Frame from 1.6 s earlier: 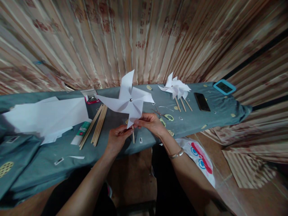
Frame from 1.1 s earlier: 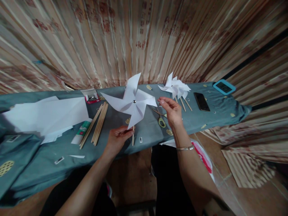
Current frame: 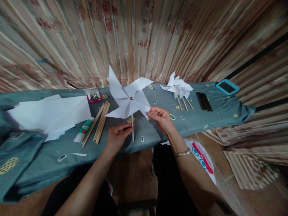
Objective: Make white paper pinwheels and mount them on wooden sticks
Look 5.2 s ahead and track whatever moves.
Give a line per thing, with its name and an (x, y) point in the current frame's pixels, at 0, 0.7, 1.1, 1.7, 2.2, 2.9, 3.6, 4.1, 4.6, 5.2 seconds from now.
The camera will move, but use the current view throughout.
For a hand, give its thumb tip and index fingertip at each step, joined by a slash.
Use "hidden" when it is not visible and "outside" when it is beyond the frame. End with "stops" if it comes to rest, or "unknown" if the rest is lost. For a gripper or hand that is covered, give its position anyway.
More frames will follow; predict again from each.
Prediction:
right hand: (146, 114)/(148, 111) (143, 118)/(146, 117) (141, 121)/(142, 120) (136, 124)/(136, 125) (156, 107)/(153, 112) (155, 106)/(157, 103) (146, 114)/(147, 111) (137, 123)/(138, 118) (134, 125)/(135, 119) (132, 124)/(132, 123)

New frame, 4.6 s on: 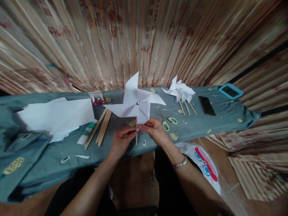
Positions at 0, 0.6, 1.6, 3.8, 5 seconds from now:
white paper pinwheel on a wooden stick: (137, 104) (136, 102) (164, 84) (171, 90) (171, 90)
square white paper sheet: (74, 114) (74, 114) (74, 114) (74, 114) (81, 100)
right hand: (137, 128)/(138, 122) (135, 127)/(135, 127) (168, 101)/(168, 103) (81, 132)/(85, 132) (98, 108)/(101, 112)

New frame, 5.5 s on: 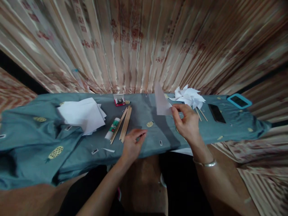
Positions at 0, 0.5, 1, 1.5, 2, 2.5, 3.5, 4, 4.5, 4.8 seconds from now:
square white paper sheet: (162, 102) (154, 130) (153, 126) (149, 125) stops
left hand: (145, 135)/(148, 132) (148, 140)/(150, 138) (149, 133)/(150, 124) (156, 146)/(155, 132) (157, 146)/(154, 132) (157, 145)/(154, 131) (158, 146)/(154, 132) (149, 150)/(145, 136) (146, 149)/(142, 138) (145, 150)/(142, 138)
right hand: (171, 110)/(168, 111) (159, 144)/(157, 141) (161, 123)/(160, 125) (158, 120)/(156, 121) (157, 120)/(155, 121) (158, 120)/(156, 121) (156, 130)/(159, 120) (170, 130)/(171, 121) (174, 125)/(169, 120) (169, 124)/(166, 121)

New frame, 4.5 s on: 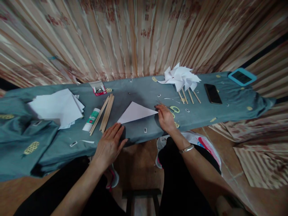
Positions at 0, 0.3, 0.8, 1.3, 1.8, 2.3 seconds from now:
square white paper sheet: (135, 113) (135, 114) (152, 97) (142, 116) (144, 118) (146, 119)
left hand: (126, 139)/(123, 127) (126, 139)/(124, 128) (130, 132)/(129, 116) (136, 133)/(144, 125) (135, 130)/(142, 117) (142, 129)/(132, 109)
right hand: (160, 111)/(155, 107) (154, 110)/(152, 107) (157, 108)/(157, 110) (140, 136)/(137, 134) (140, 140)/(139, 133) (148, 128)/(150, 115)

